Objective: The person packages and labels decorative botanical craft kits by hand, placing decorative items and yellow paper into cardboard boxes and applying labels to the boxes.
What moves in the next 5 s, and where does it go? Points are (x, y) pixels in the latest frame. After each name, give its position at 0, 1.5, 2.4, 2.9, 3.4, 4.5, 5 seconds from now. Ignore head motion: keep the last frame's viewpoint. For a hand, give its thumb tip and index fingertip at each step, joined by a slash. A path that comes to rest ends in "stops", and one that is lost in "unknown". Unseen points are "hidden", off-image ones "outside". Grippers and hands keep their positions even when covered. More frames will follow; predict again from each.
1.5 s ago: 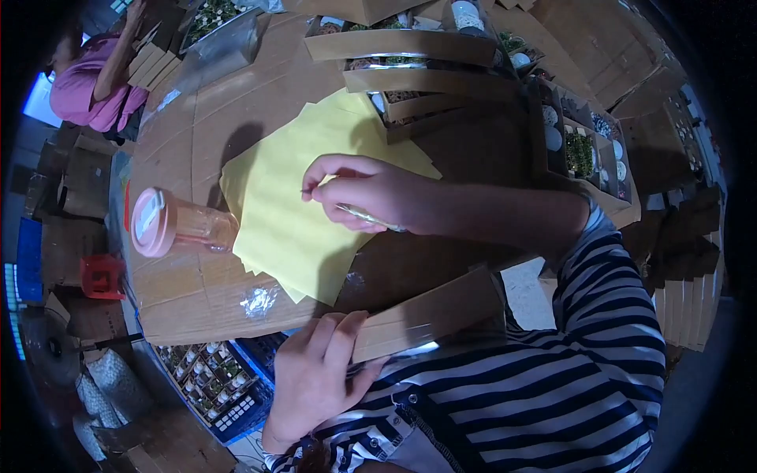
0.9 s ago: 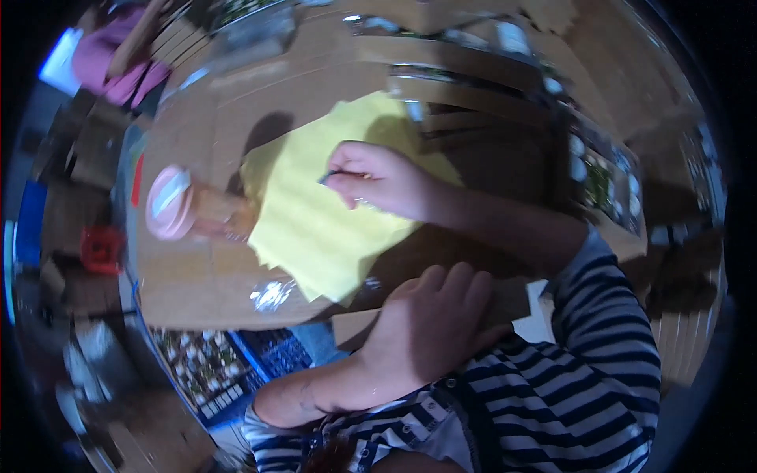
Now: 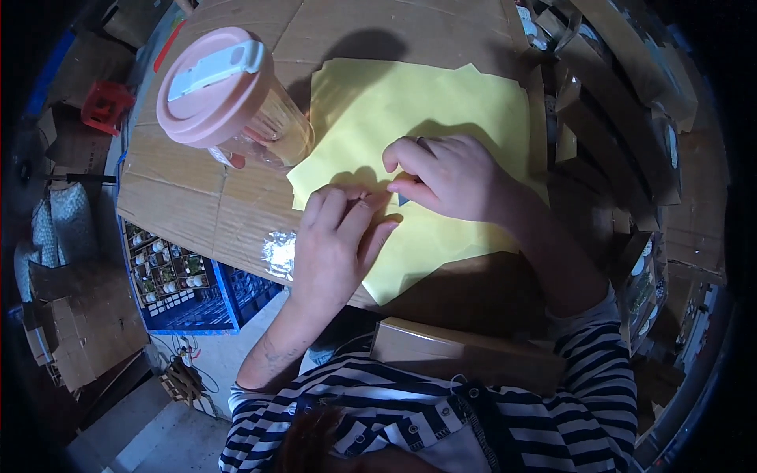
cardboard botanical kit box: (467, 357) (467, 357) (467, 357) (467, 357) (467, 357) (483, 359) (438, 337)
small metal blade: (403, 197) (413, 221) (409, 212) (417, 219) (408, 218) (407, 218) (401, 218)
clear round sticker: hidden hidden (418, 323) (461, 361) (474, 358) hidden hidden
clear round sticker: hidden hidden hidden (469, 247) (497, 237) (483, 325) (381, 256)
left hand: (389, 225)/(381, 200) (399, 249)/(391, 212) (406, 317)/(350, 201) (452, 359)/(451, 255) (460, 361)/(467, 249) (443, 382)/(481, 339) (371, 345)/(368, 265)
right hand: (395, 187)/(399, 165) (405, 207)/(402, 186) (411, 202)/(407, 197) (408, 217)/(414, 201) (403, 216)/(407, 198) (400, 215)/(405, 201) (397, 218)/(401, 202)

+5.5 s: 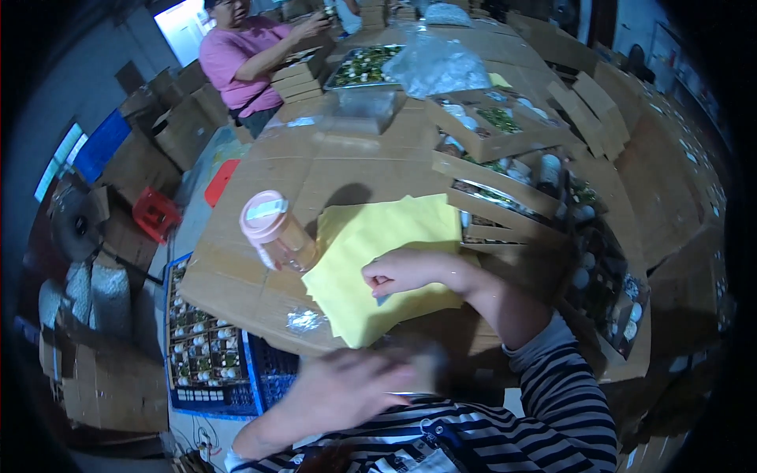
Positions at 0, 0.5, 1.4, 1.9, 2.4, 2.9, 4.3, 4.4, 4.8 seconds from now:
cardboard botanical kit box: (432, 378) (435, 377) (426, 364) (436, 376) (434, 383) (412, 363) (437, 378) (411, 367) (455, 386)
clear round sticker: (411, 318) (473, 304) (406, 360) (426, 376) hidden hidden hidden hidden hidden
left hand: (403, 403)/(405, 362) (441, 389)/(459, 315) (397, 363)/(395, 351) (416, 384)/(413, 359) (405, 382)/(414, 372) outside/(468, 440) (379, 395)/(371, 367) (366, 398)/(355, 365) (420, 395)/(443, 369)

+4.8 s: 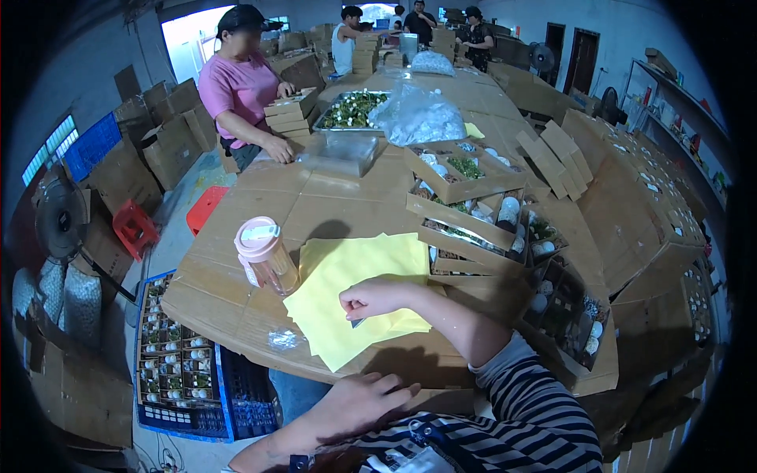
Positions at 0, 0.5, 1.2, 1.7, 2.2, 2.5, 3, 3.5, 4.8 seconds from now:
small metal blade: (356, 322) (363, 326) (362, 326) (353, 297) (348, 298) (348, 300) (351, 297) (343, 290) (335, 287)
left hand: (395, 408)/(417, 384) (366, 392)/(389, 376) (281, 347)/(286, 335) (340, 321)/(334, 295) (338, 319)/(331, 298) (340, 319)/(333, 305) (322, 303)/(302, 283) (330, 311)/(303, 274) (392, 389)/(394, 311)
right hand: (350, 321)/(356, 312) (353, 324)/(362, 317) (354, 320)/(362, 314) (350, 289)/(360, 282) (347, 289)/(353, 283) (347, 291)/(355, 285) (350, 290)/(358, 284) (352, 286)/(351, 282) (340, 280)/(345, 279)

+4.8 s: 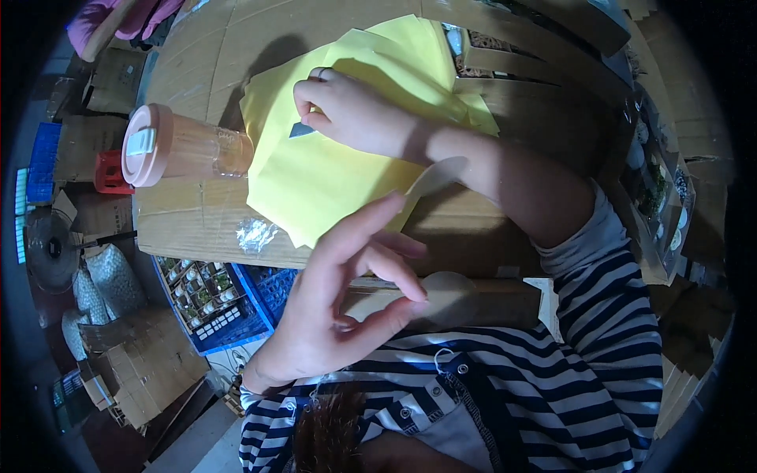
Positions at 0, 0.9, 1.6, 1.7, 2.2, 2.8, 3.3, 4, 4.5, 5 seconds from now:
cardboard botanical kit box: (452, 304) (467, 301) (455, 304) (468, 306) (454, 299) (458, 295) (464, 295) (368, 279) hidden (670, 184)
yellow sticker backing sheet: (343, 148) (346, 151) (345, 156) (349, 155) (351, 167) (352, 164) (351, 162) (346, 155) stops
clear round sticker: (436, 179) (461, 205) (435, 236) (432, 240) hidden hidden hidden hidden hidden hidden
left hand: (415, 310)/(392, 184) (427, 283)/(444, 196) (401, 340)/(364, 248) (418, 354)/(396, 251) (376, 287)/(364, 270) (392, 285)/(381, 262) (392, 301)/(399, 269) (296, 338)/(265, 275) unknown
right hand: (306, 115)/(313, 111) (303, 115)/(307, 113) (307, 119)/(315, 114) (309, 116)/(316, 108) (319, 118)/(324, 110) (323, 116)/(324, 108) (322, 117)/(324, 108) (316, 112)/(319, 107) (314, 114)/(319, 110) (314, 118)/(317, 111)

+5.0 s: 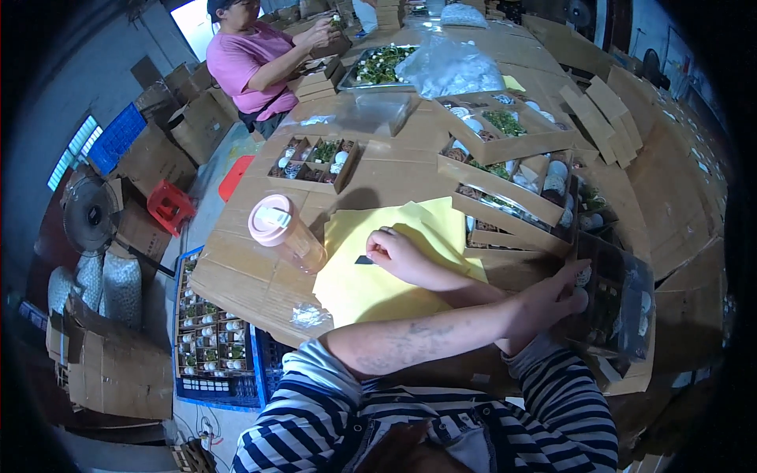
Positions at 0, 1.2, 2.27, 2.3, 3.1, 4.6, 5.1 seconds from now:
cardboard botanical kit box: (313, 162) (331, 172) (311, 372) (331, 378) (413, 382) stops
small metal blade: (364, 260) (374, 263) (374, 255) (374, 254) (369, 256) (385, 310) (382, 309)
yellow sticker backing sheet: (384, 278) (384, 278) (384, 278) (384, 278) (384, 278) (370, 292) (364, 298)
left hand: (587, 302)/(591, 263) (308, 196)/(305, 191) (293, 409)/(285, 382) (313, 418)/(304, 395) (373, 326)/(365, 294) (378, 325)/(350, 286) (358, 322)/(333, 289)
right hand: (374, 254)/(377, 249) (377, 256)/(380, 254) (384, 247)/(388, 247) (379, 247)/(384, 247) (372, 256)/(379, 255) (377, 302)/(390, 288) (378, 303)/(392, 290)

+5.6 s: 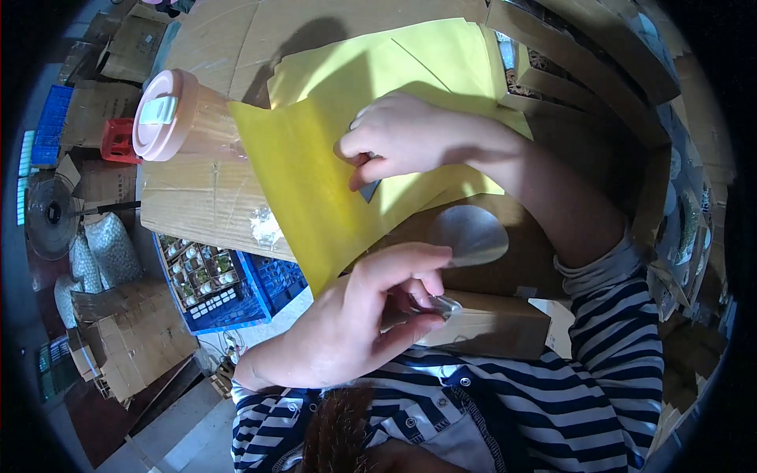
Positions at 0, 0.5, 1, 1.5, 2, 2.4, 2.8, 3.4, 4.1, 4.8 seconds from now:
cardboard botanical kit box: (473, 325) (465, 325) (449, 321) (445, 316) (448, 309) (448, 309) (448, 309) (442, 334) (430, 343) (438, 335)
small metal blade: (369, 190) (365, 189) (369, 190) (374, 187) (365, 211) (379, 202) (362, 169) (366, 151) (361, 160) (354, 167)
tumbler with pink lid: (187, 118) (187, 118) (187, 118) (187, 118) (187, 118) (172, 145) (200, 167) stops
yellow sticker backing sheet: (343, 183) (351, 181) (364, 167) (345, 167) (360, 165) (386, 161) (390, 145) stops
clear round sticker: (470, 235) (429, 307) (419, 249) (343, 263) hidden hidden hidden hidden (397, 305) (415, 289)
left hand: (434, 331)/(437, 252) (412, 358)/(411, 315) (387, 354)/(395, 263) (356, 317)/(320, 270) (266, 208)/(164, 222) (232, 143)/(132, 184) (256, 184)/(156, 207) (366, 343)/(278, 320) (385, 355)/(376, 307) (396, 319)/(394, 289)
right hand: (358, 186)/(370, 163) (355, 187)/(368, 164) (357, 188)/(373, 162) (362, 181)/(381, 156) (332, 214)/(290, 166) (336, 190)/(316, 135) (332, 138)/(323, 113) (338, 110)/(333, 111) (332, 120)/(327, 117) (326, 130)/(325, 122)

